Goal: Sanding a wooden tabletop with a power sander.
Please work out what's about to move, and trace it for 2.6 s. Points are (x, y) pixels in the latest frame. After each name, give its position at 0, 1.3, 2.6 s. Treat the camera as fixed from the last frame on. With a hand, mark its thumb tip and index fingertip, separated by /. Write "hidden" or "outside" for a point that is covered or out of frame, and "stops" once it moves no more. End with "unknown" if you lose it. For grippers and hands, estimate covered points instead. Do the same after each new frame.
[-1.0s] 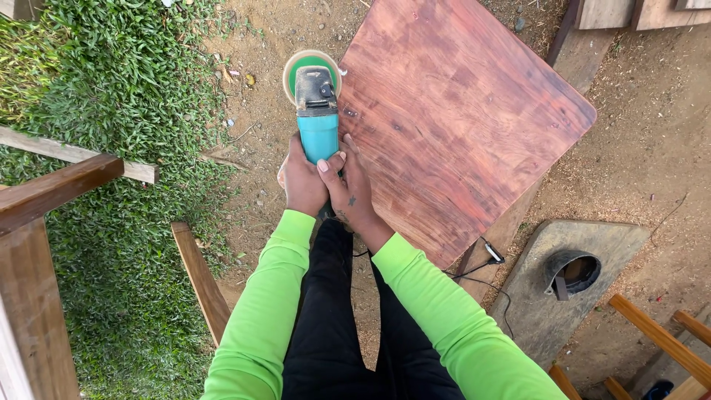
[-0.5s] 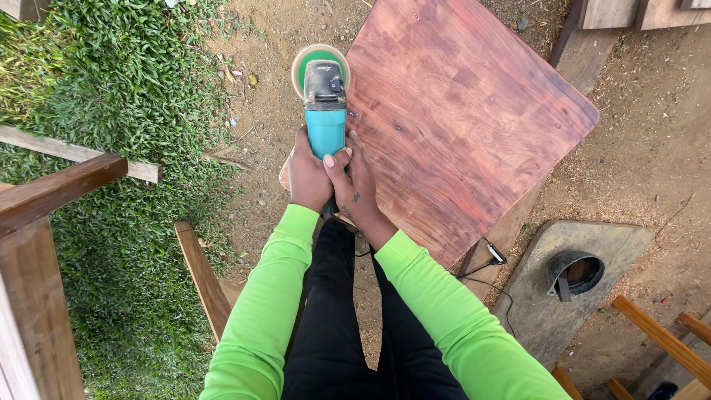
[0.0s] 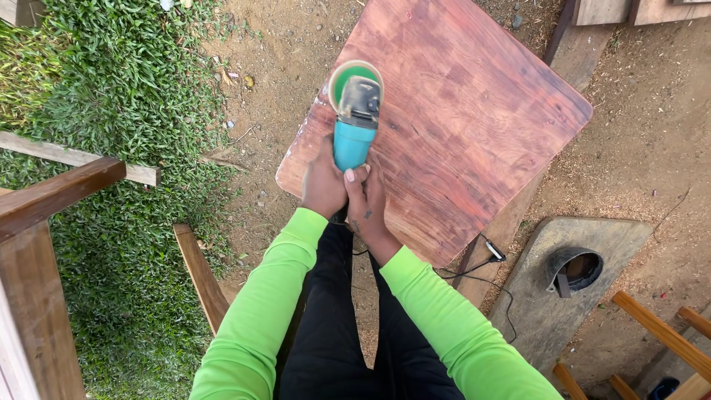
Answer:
teal power sander with green disc: (357, 118) (375, 143) (458, 198)
left hand: (366, 166)/(340, 137) (388, 185)/(361, 156) (453, 236)/(435, 210)
right hand: (349, 172)/(360, 148) (367, 192)/(379, 169) (437, 239)/(447, 218)

